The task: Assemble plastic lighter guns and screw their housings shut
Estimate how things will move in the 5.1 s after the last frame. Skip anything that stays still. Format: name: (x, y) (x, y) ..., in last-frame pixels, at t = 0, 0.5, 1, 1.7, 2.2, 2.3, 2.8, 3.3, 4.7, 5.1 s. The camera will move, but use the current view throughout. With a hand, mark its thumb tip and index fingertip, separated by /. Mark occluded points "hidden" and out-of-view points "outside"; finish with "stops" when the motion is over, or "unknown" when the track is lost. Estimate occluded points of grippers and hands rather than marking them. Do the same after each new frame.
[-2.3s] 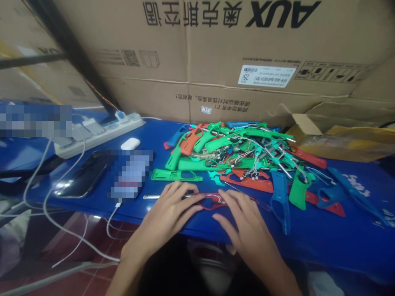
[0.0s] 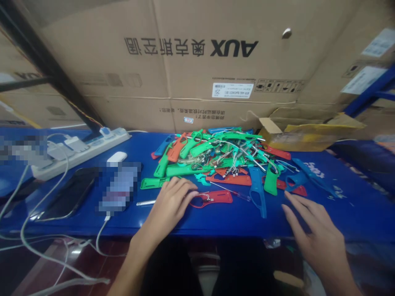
red lighter housing half with metal nozzle: (205, 199) (213, 195) stops
clear lighter gas tank with white valve: hidden hidden (205, 211) (204, 207) (207, 206) (222, 212) (221, 201) stops
left hand: (196, 192)/(197, 191) (194, 158)/(195, 163) (201, 209)/(207, 212) (199, 206)/(205, 207) (210, 208)/(211, 207) (223, 212)/(223, 210) (215, 202)/(228, 195) (218, 200)/(222, 198) (221, 202)/(224, 198) (221, 204)/(224, 199)
right hand: (286, 209)/(284, 193) (338, 193)/(343, 188) (320, 171)/(324, 176) (322, 170)/(323, 177) unknown

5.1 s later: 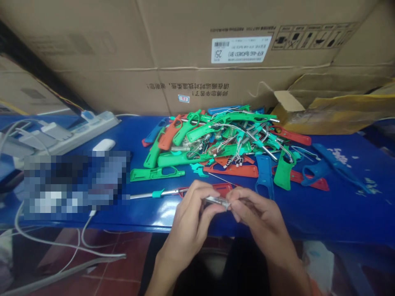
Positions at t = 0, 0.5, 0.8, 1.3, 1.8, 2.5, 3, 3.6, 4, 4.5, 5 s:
red lighter housing half with metal nozzle: (186, 191) (186, 191) (186, 191) (186, 191) (186, 191) (186, 191) (208, 192) (205, 196) (199, 197) stops
clear lighter gas tank with white valve: (218, 201) (219, 202) (220, 203) (222, 206) (224, 208) (231, 204) (228, 192) (223, 191) (213, 192) (207, 194) (206, 195)
left hand: (218, 204)/(221, 199) (219, 204)/(222, 199) (220, 206)/(222, 201) (213, 201)/(219, 203) (215, 202)/(220, 210) (212, 203)/(211, 182) (203, 186)/(205, 187) (198, 194)/(203, 192) (195, 198)/(202, 194) (197, 198)/(202, 198) (196, 198)/(202, 198)
right hand: (231, 199)/(230, 211) (231, 201)/(228, 208) (232, 204)/(229, 209) (230, 209)/(230, 200) (226, 213)/(225, 208) (221, 212)/(233, 192) (224, 198)/(237, 175) (220, 194)/(225, 193) (211, 197)/(209, 193) (212, 199)/(205, 193) (213, 198)/(204, 193)

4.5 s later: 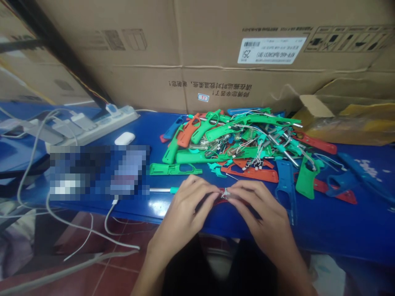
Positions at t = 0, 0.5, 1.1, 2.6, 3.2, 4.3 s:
left hand: (218, 197)/(223, 197) (217, 196)/(223, 197) (217, 199)/(223, 198) (205, 208)/(211, 190) (209, 214)/(212, 190) (209, 214)/(211, 190)
right hand: (233, 199)/(226, 193) (233, 198)/(225, 192) (232, 200)/(223, 195) (233, 194)/(224, 193) (236, 194)/(224, 192) (245, 196)/(232, 191)

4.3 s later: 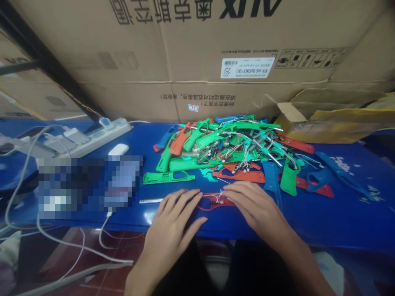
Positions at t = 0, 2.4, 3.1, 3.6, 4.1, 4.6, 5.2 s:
clear lighter gas tank with white valve: (224, 193) (228, 186) stops
teal plastic trigger: hidden (203, 199) (207, 200) (207, 201) (207, 201) stops
left hand: (202, 218)/(203, 195) (198, 201)/(204, 202) (200, 195)/(202, 196) (199, 195)/(201, 199) (196, 196)/(199, 200) (206, 199)/(204, 199) (209, 199)/(206, 202)
right hand: (235, 198)/(223, 194) (263, 231)/(256, 212) (229, 203)/(221, 199) (228, 204)/(221, 203) stops

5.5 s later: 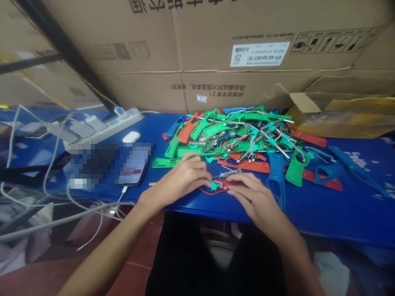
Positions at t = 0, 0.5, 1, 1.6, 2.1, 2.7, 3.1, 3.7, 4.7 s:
left hand: (213, 184)/(210, 185) (214, 178)/(208, 179) (213, 181)/(209, 181) (215, 182)/(210, 180) (215, 184)/(210, 182) (217, 182)/(212, 183) (210, 180)/(215, 181) (210, 180)/(213, 181) (209, 184)/(217, 179)
right hand: (231, 189)/(224, 190) (231, 188)/(224, 190) (231, 188)/(222, 186) (232, 188)/(222, 187) (227, 191)/(225, 191) (227, 189)/(225, 191) (228, 189)/(226, 191) (227, 189)/(226, 191) (235, 190)/(216, 179)

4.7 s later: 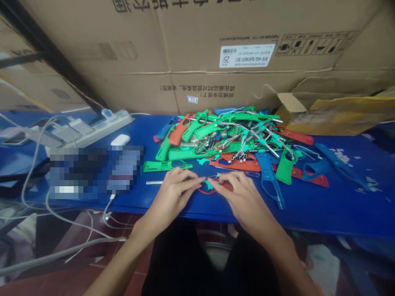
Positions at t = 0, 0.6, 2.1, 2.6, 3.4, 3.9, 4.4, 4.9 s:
left hand: (200, 186)/(209, 180) (199, 187)/(208, 183) (210, 180)/(208, 181) (211, 182)/(207, 182) (210, 185)/(206, 185) stops
right hand: (227, 191)/(208, 181) (227, 192)/(208, 184) (221, 189)/(219, 188) (225, 188)/(220, 186) (221, 190)/(218, 194) (226, 191)/(216, 192) (226, 189)/(218, 193) (229, 195)/(214, 191)

